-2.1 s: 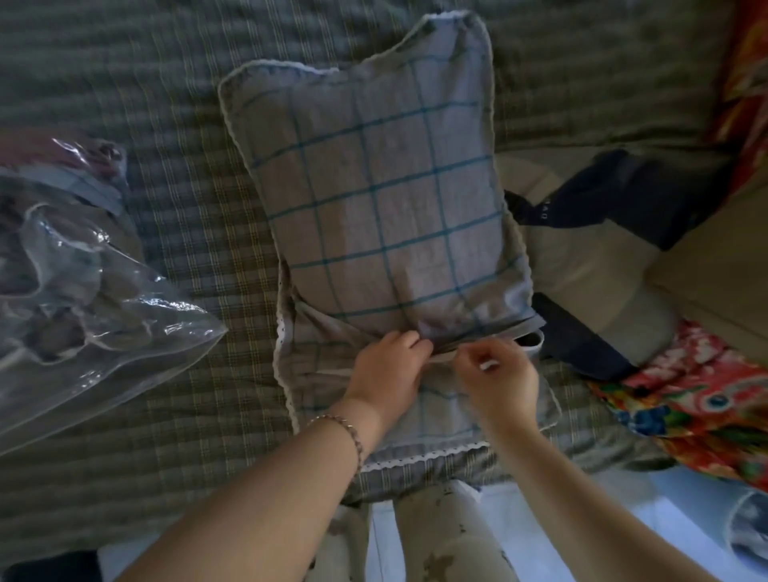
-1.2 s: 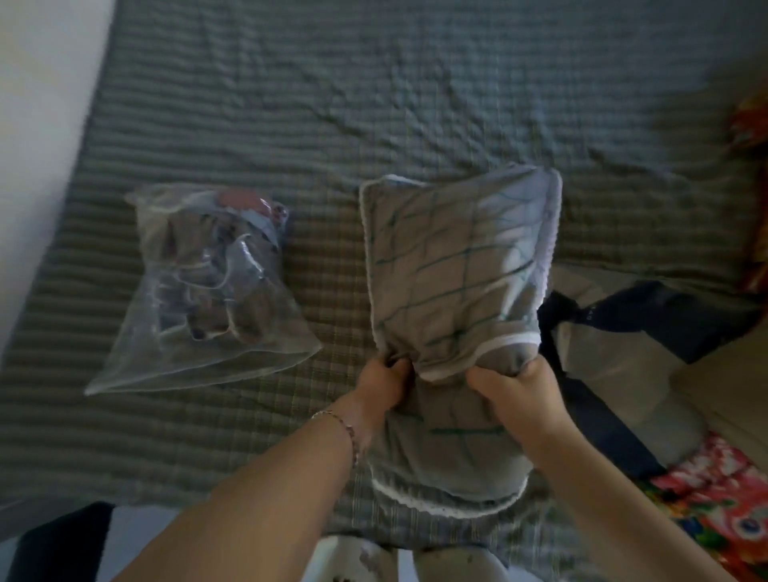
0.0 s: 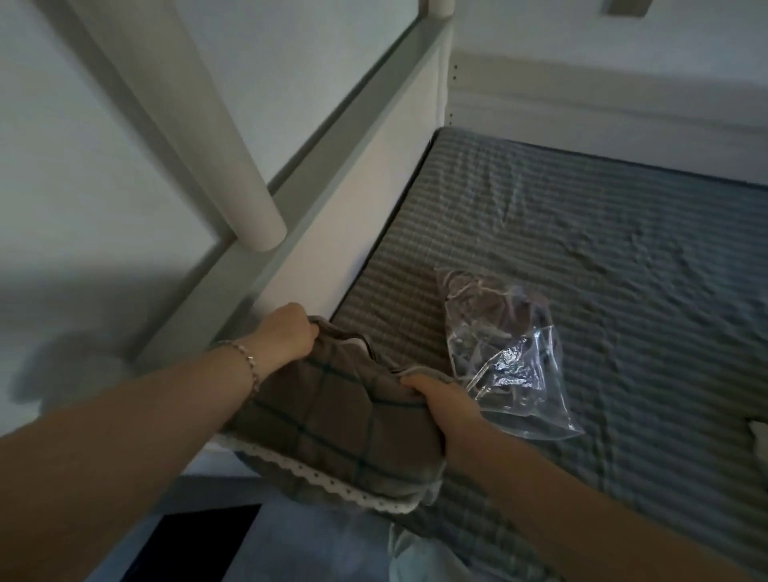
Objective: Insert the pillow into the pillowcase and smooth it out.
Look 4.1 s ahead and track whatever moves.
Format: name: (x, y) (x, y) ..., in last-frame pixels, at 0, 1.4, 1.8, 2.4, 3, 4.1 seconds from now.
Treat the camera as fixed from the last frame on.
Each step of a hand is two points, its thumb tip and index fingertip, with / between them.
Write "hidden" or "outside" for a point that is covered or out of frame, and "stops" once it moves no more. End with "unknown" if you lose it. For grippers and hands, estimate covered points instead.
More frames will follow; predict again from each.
gray pillow with blue grid pillowcase: (336, 414) (396, 357) (399, 352) (410, 326) (395, 352) (399, 334)
clear plastic bag of linens: (504, 350) (612, 447) (607, 452) stops
left hand: (314, 321)/(294, 322) (387, 304)/(365, 291) (393, 288)/(384, 284) (364, 315)/(355, 325) (326, 353)/(321, 352) (430, 281)/(432, 260)
right hand: (395, 380)/(396, 382) (567, 369)/(603, 404) (432, 322)/(446, 322) (430, 348)/(445, 370) (420, 401)/(428, 412) (435, 274)/(444, 259)

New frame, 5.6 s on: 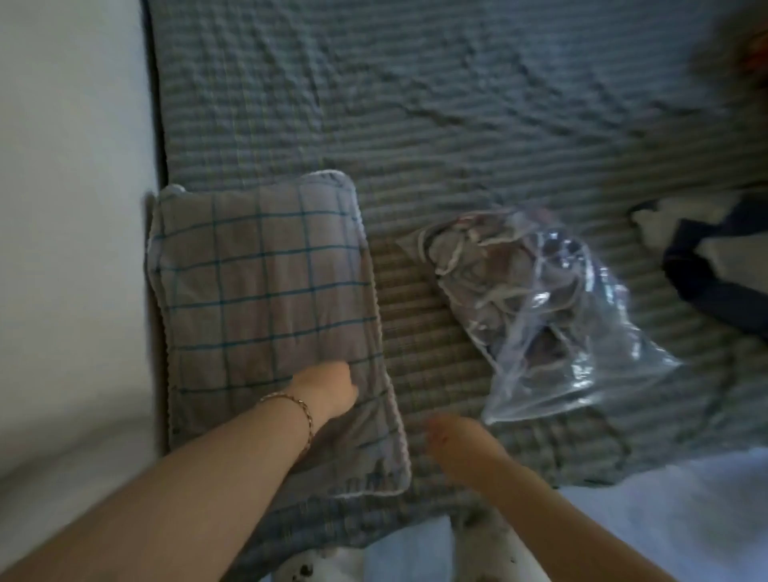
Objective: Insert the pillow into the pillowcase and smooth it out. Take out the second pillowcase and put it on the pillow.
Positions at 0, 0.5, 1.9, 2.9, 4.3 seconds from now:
clear plastic bag of linens: (534, 310) (534, 310) (638, 340) (643, 283) outside
left hand: (355, 379)/(343, 383) (562, 391)/(563, 347) outside (695, 210)/(656, 180) unknown
right hand: (431, 433)/(423, 435) (650, 414)/(639, 428) unknown

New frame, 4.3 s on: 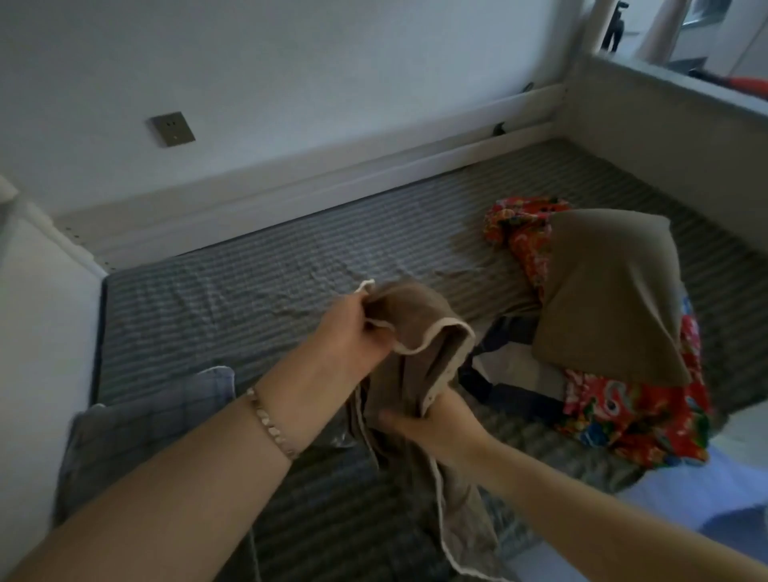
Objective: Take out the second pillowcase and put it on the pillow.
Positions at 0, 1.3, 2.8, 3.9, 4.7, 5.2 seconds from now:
brown plaid lace-trimmed pillowcase: (420, 384) (333, 399) (416, 426) (418, 451) (455, 412) (490, 361)
plain khaki pillow: (612, 294) (612, 294) (612, 294) (612, 294) (612, 294) (606, 274)
left hand: (391, 287)/(400, 287) (307, 310)/(328, 339) (306, 368)/(317, 347) (361, 423)/(383, 425) (401, 396)/(418, 355) (462, 336)/(453, 329)
right hand: (376, 409)/(383, 366) (350, 404)/(347, 401) (425, 391)/(431, 382) (444, 413)/(438, 376) (541, 376)/(525, 372) (541, 330)/(562, 317)

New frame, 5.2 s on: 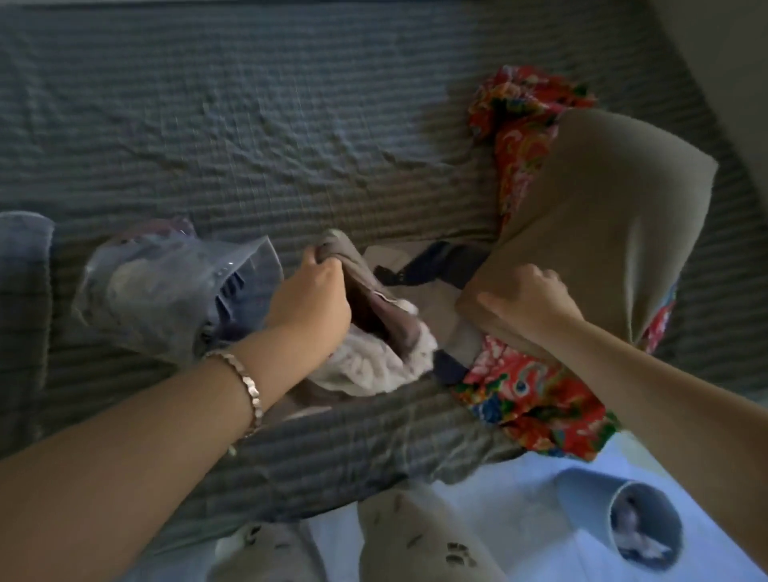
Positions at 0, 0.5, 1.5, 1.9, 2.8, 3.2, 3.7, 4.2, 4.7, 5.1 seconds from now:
brown plaid lace-trimmed pillowcase: (366, 330) (412, 293) (438, 318) (412, 304) (405, 289) (368, 266) (414, 239) (380, 220) (362, 252) (361, 250)
plain khaki pillow: (600, 234) (611, 232) (543, 309) (552, 286) (536, 305) (544, 304) (472, 355) (451, 322) (444, 341) (441, 335)
left hand: (332, 282)/(326, 263) (415, 261)/(409, 253) (498, 258)/(452, 302) (475, 282)/(452, 296) (389, 247)/(395, 252) (338, 224)/(348, 203) (393, 239)/(426, 216) (287, 286)/(279, 260) (285, 331)/(280, 317) (264, 331)/(263, 312)
right hand: (467, 294)/(509, 278) (560, 241)/(594, 228) (556, 324)/(596, 275) (471, 302)/(546, 265) (546, 299)/(568, 282) (567, 323)/(574, 316) (482, 361)/(461, 353) (487, 335)/(482, 298) (470, 344)/(471, 312) (466, 338)/(472, 317)

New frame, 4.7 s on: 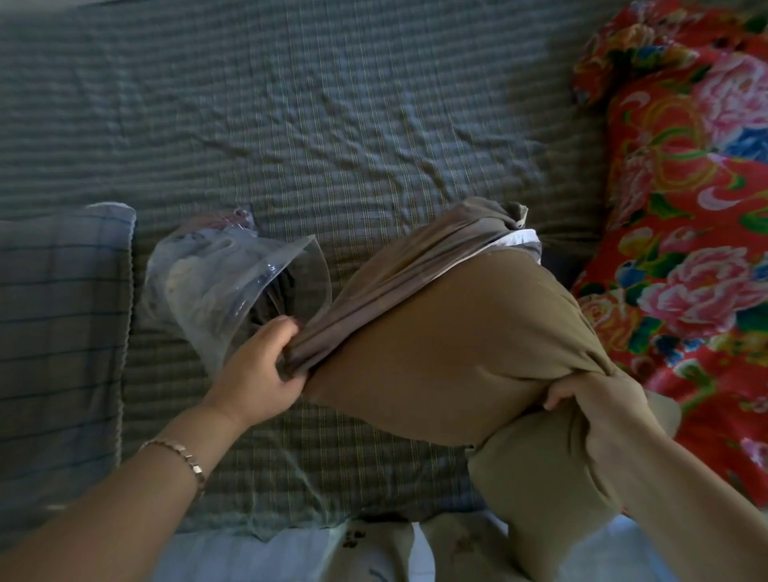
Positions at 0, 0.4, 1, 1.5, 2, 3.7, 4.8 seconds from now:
brown plaid lace-trimmed pillowcase: (408, 266) (409, 262) (427, 271) (401, 330) (429, 274) (442, 299) (456, 322)
plain khaki pillow: (504, 396) (502, 384) (466, 417) (480, 419) (486, 416) (471, 465) (476, 474)
left hand: (310, 360)/(307, 341) (291, 351)/(288, 333) (309, 327)/(315, 330) (403, 504)/(394, 473) (413, 269)/(419, 251) (447, 358)/(457, 326) (435, 275)/(424, 271)
right hand: (541, 404)/(549, 356) (536, 393)/(549, 359) (487, 423)/(493, 419) (516, 411)/(509, 401) (476, 442)/(455, 427) (487, 418)/(491, 391) (560, 390)/(552, 385)

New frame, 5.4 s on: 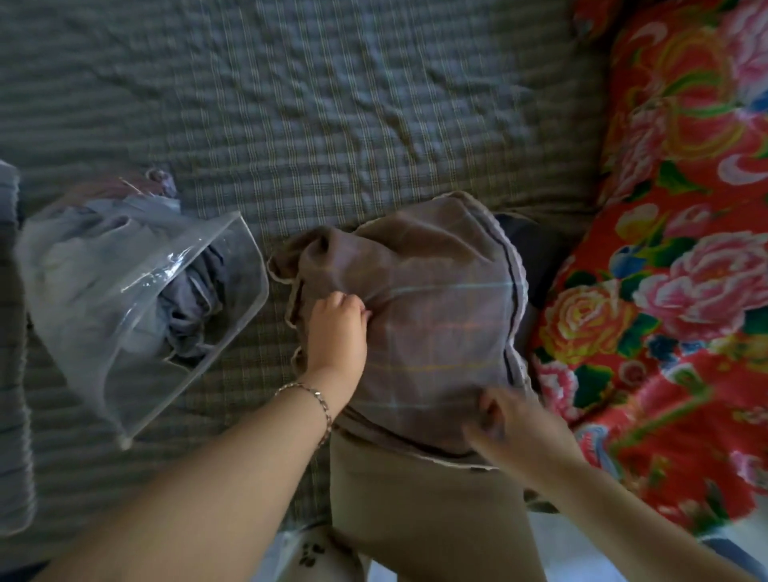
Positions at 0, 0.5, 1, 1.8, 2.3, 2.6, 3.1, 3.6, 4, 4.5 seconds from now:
brown plaid lace-trimmed pillowcase: (414, 330) (406, 333) (407, 342) (405, 357) (411, 360) (420, 357) (415, 347) (419, 341) (419, 349) (379, 308)
plain khaki pillow: (432, 510) (432, 510) (432, 510) (432, 510) (432, 510) (432, 510) (432, 510) (432, 510) (433, 523) (390, 533)
left hand: (365, 311)/(359, 316) (338, 355)/(334, 351) (331, 339)/(327, 326) (326, 388)/(321, 394) (325, 383)/(317, 404) (451, 287)/(436, 257) (354, 228)/(347, 243) (335, 374)/(340, 340) (333, 410)/(332, 386) (288, 375)/(285, 377)
right hand: (467, 418)/(477, 401) (441, 360)/(461, 358) (451, 348)/(470, 347) (477, 392)/(487, 402) (509, 411)/(505, 412) (509, 405)/(493, 396) (506, 417)/(510, 433) (455, 462)/(458, 474) (362, 575)/(389, 451) (414, 496)/(422, 457)

